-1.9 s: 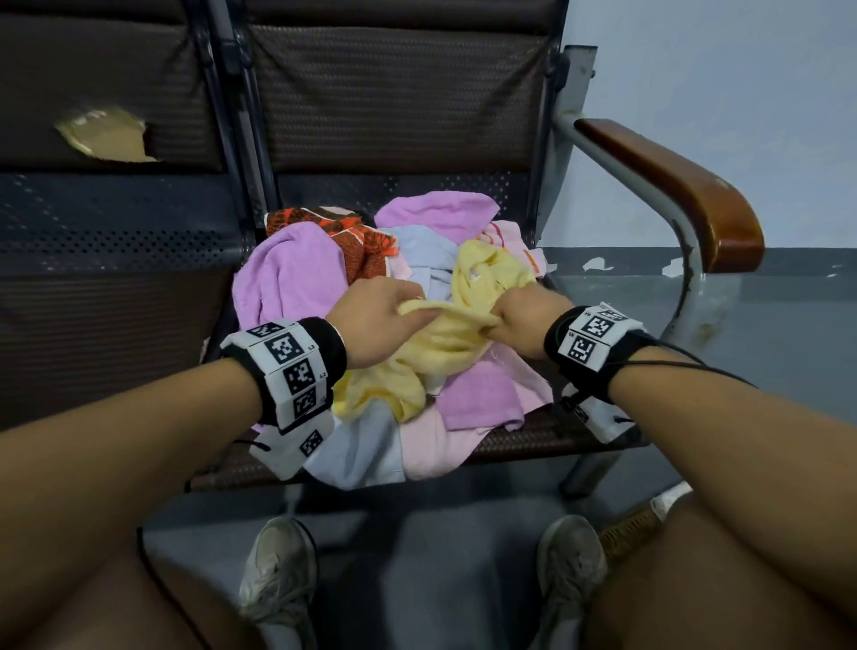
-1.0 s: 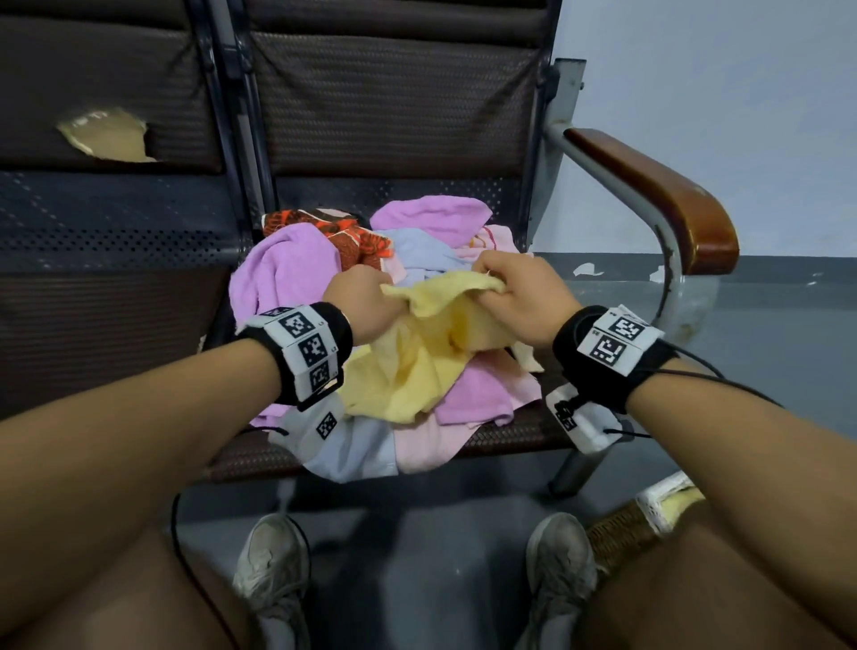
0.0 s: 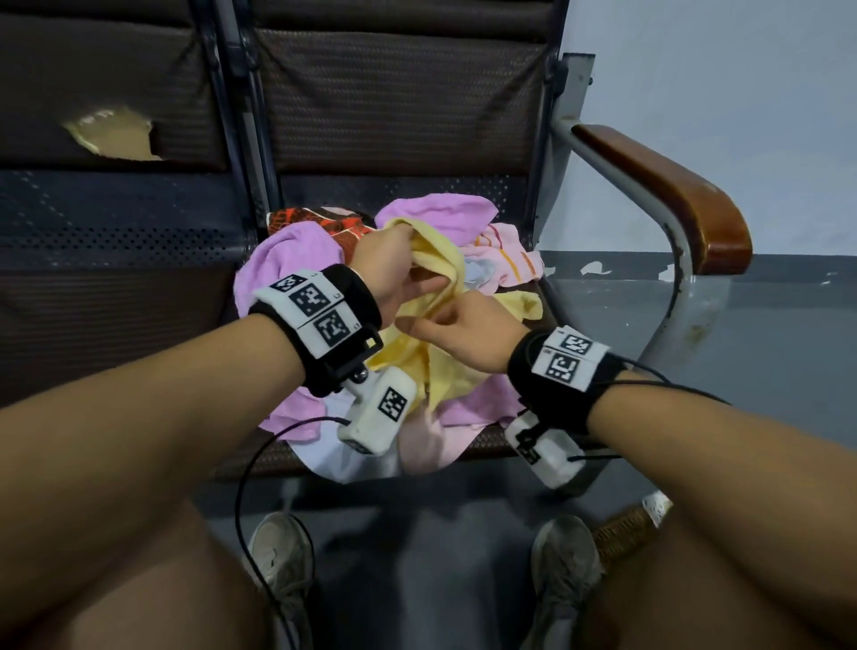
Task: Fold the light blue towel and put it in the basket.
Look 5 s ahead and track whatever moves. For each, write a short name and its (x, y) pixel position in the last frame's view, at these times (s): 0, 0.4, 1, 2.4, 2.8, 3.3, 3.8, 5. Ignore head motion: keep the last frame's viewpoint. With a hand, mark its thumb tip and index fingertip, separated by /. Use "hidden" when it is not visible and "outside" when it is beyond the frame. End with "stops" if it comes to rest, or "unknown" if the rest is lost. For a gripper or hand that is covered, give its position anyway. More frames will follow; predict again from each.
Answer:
yellow towel: (431, 315) (424, 307) (434, 324) (457, 275) (465, 196) (462, 282) (494, 258) (460, 354)
left hand: (411, 239)/(431, 237) (373, 230)/(379, 229) (333, 248)/(345, 230) (366, 165)/(354, 190) (348, 5)/(314, 63) (507, 98)/(517, 125) (480, 117)/(478, 123) (411, 321)/(425, 319)
right hand: (401, 319)/(452, 348) (471, 263)/(460, 282) (516, 296)/(531, 324) (582, 213)/(577, 234) (569, 64)/(602, 135) (495, 94)/(483, 116) (518, 167)/(532, 167) (510, 340)/(502, 337)

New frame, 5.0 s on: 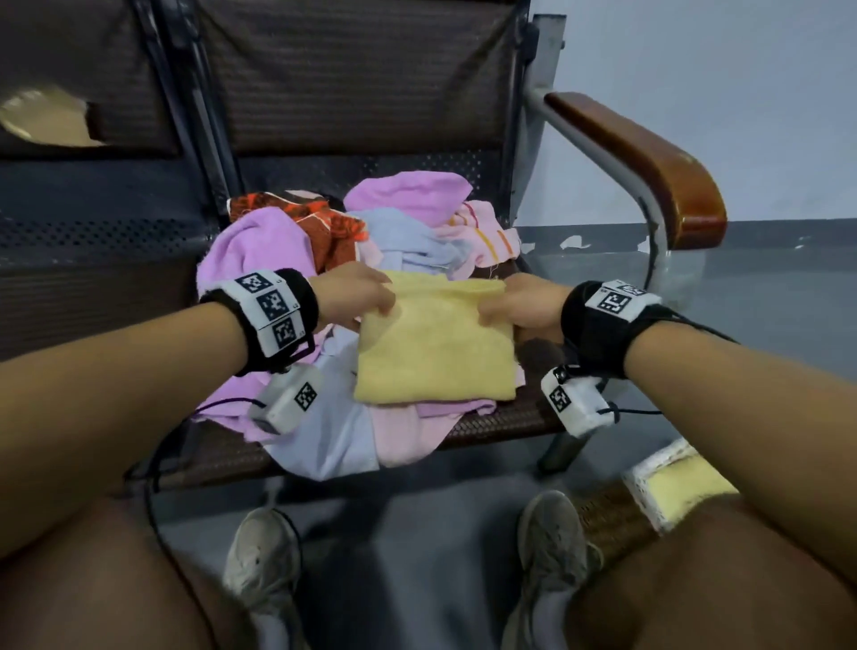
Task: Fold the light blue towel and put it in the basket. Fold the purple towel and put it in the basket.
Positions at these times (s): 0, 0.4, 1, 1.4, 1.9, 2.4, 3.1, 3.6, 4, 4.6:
yellow towel: (435, 342) (430, 315) (422, 310) (430, 329) (433, 334) (452, 321) (764, 478) (711, 508) (734, 512) (704, 500)
left hand: (382, 310)/(396, 308) (389, 272)/(383, 247) (384, 327)/(385, 330) (384, 282)/(373, 283) (409, 306)/(380, 329) (458, 258)/(446, 224) (720, 471)/(703, 464) unknown
right hand: (486, 325)/(477, 322) (471, 281)/(474, 280) (471, 340)/(462, 343) (482, 321)/(489, 336) (482, 322)/(488, 333) (435, 280)/(440, 262) (798, 442)/(771, 443) (728, 483)/(721, 494) (757, 467)/(755, 479) (477, 325)/(475, 330)

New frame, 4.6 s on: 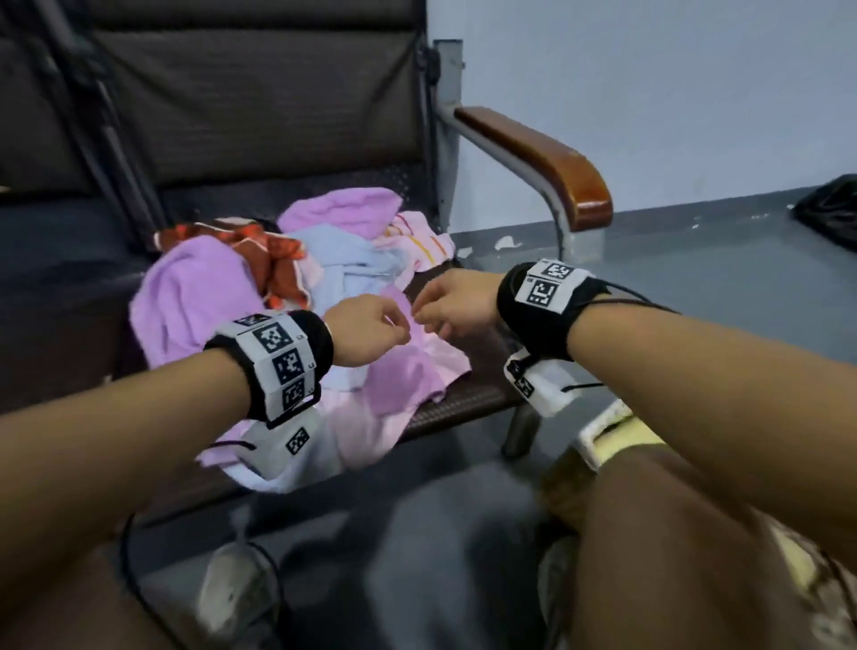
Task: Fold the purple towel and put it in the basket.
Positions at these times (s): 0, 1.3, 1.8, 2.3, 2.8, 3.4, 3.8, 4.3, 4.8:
light blue towel: (348, 268) (317, 292) (382, 308) (386, 304) (360, 323) (366, 311) (350, 324) (348, 320) (369, 302)
left hand: (409, 334)/(412, 335) (303, 264)/(298, 255) (319, 278)/(329, 291) (350, 313)/(351, 292) (299, 282)/(309, 267) (301, 272)/(318, 267) (315, 267)/(314, 282) (322, 239)/(319, 257) (287, 247)/(297, 261)
right hand: (418, 319)/(417, 324) (343, 270)/(334, 278) (427, 265)/(422, 245) (404, 239)/(388, 249) (404, 311)/(401, 251) (380, 242)/(392, 244) (360, 309)/(364, 315) (342, 296)/(356, 299) (397, 254)/(408, 262)

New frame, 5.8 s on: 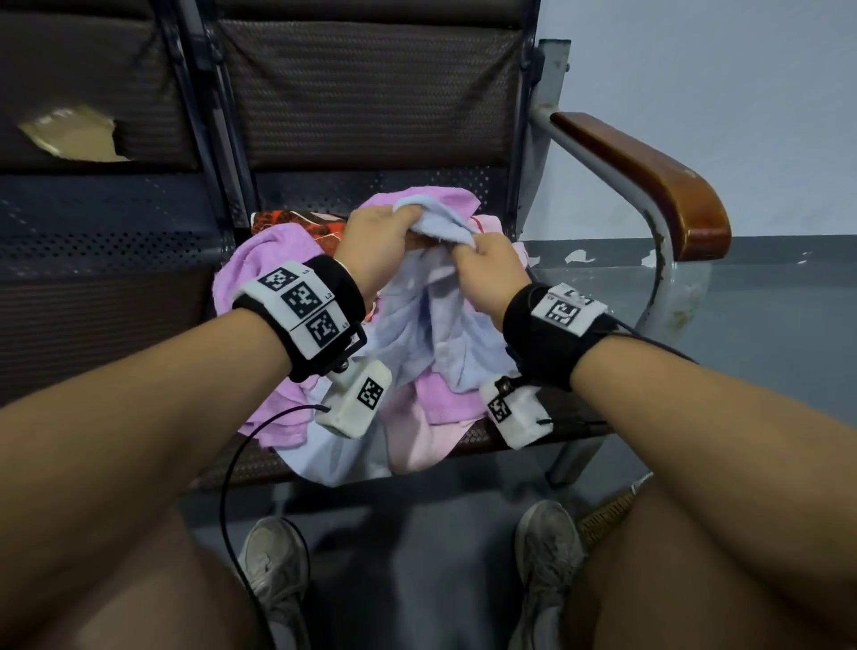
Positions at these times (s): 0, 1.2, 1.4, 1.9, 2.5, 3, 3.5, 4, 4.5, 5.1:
light blue towel: (435, 302) (435, 297) (441, 294) (438, 294) (435, 281) (434, 289) (429, 297) (426, 307) (430, 272) (441, 200)
left hand: (416, 216)/(434, 223) (348, 222)/(346, 225) (356, 219)/(368, 229) (354, 241)/(344, 230) (316, 219)/(326, 222) (298, 239)/(316, 218) (311, 252)/(318, 244) (278, 253)/(295, 237) (312, 214)/(297, 231) outside/(251, 32)
right hand: (455, 245)/(446, 265) (472, 282)/(482, 289) (490, 250)/(484, 269) (493, 298)/(494, 290) (474, 298)/(498, 295) (489, 308)/(534, 300) (500, 292)/(531, 306) (504, 324)/(525, 329) (533, 231)/(548, 257) (582, 30)/(584, 89)

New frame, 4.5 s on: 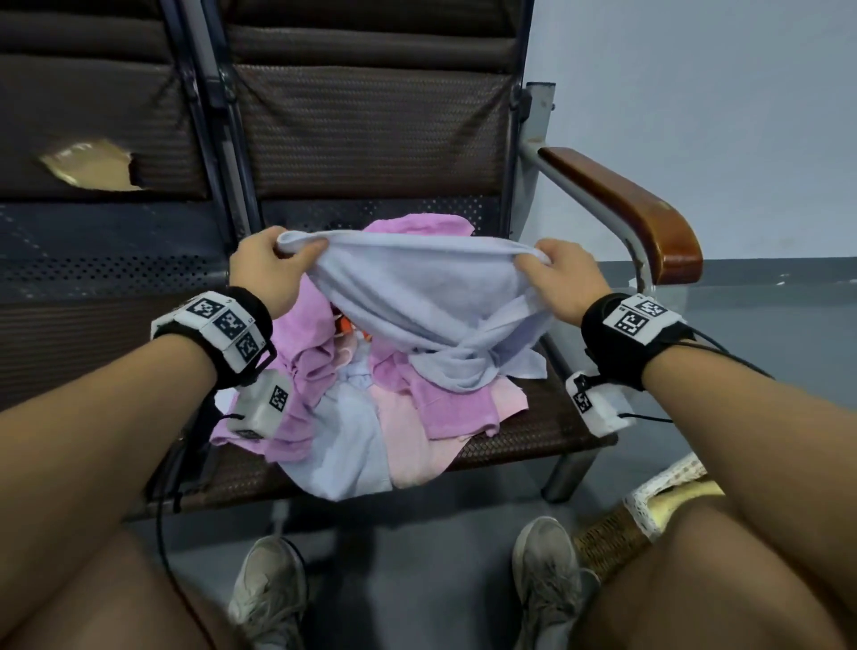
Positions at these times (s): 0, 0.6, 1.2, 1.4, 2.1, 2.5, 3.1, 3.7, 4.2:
light blue towel: (428, 295) (445, 220) (452, 275) (444, 280) (460, 216) (452, 229) (432, 351) (423, 341) (427, 351)
left hand: (320, 242)/(305, 258) (284, 58)/(274, 88) (452, 134)/(460, 160) (425, 158)/(450, 163) (417, 101)/(429, 89) (401, 223)/(396, 211) (386, 329)/(395, 318) (410, 394)/(410, 348) (381, 338)/(380, 342)
right hand: (523, 258)/(537, 281) (560, 92)/(564, 138) (462, 125)/(447, 153) (480, 171)/(470, 170) (519, 120)/(531, 137) (502, 213)/(495, 226) (475, 337)/(470, 334) (443, 326)/(440, 324) (468, 343)/(478, 352)

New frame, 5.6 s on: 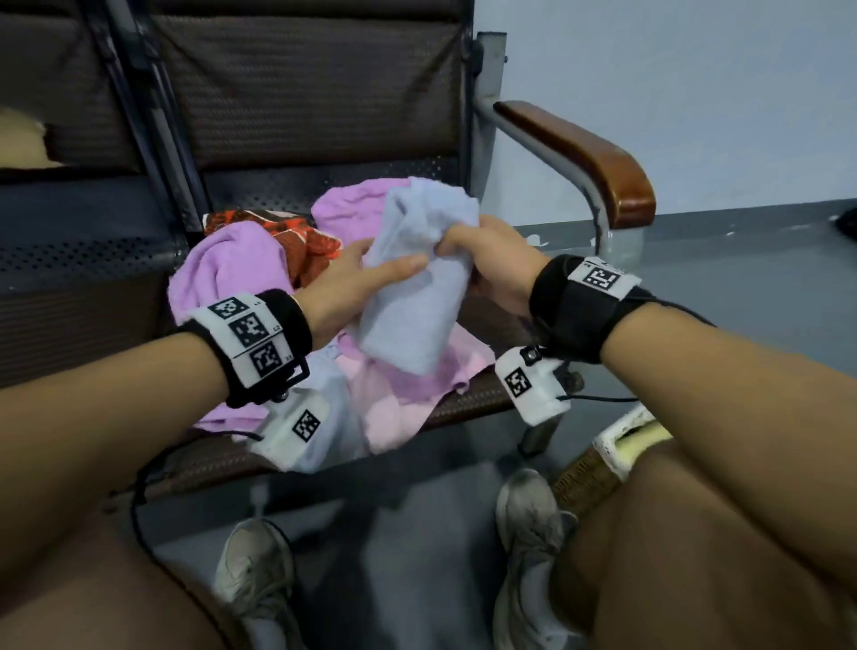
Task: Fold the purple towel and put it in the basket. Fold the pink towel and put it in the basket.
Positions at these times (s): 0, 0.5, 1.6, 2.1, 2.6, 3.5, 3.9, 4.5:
light blue towel: (418, 277) (698, 397) (766, 492) (766, 492) hidden hidden hidden hidden
purple towel: (230, 275) (230, 275) (230, 275) (230, 275) (222, 284) (297, 302) (356, 277) (390, 299)
left hand: (424, 263)/(410, 250) (693, 397)/(665, 389) (724, 437)/(715, 443) (506, 295)/(511, 298) (292, 338)/(253, 322) (294, 319)/(259, 256) (309, 221)/(321, 240) (414, 282)/(382, 259)
right hand: (439, 253)/(423, 243) (716, 353)/(689, 353) (757, 442)/(763, 463) (517, 259)/(512, 268) (335, 330)/(336, 335) (331, 251)/(320, 251) (437, 200)/(429, 231) (408, 221)/(412, 240)

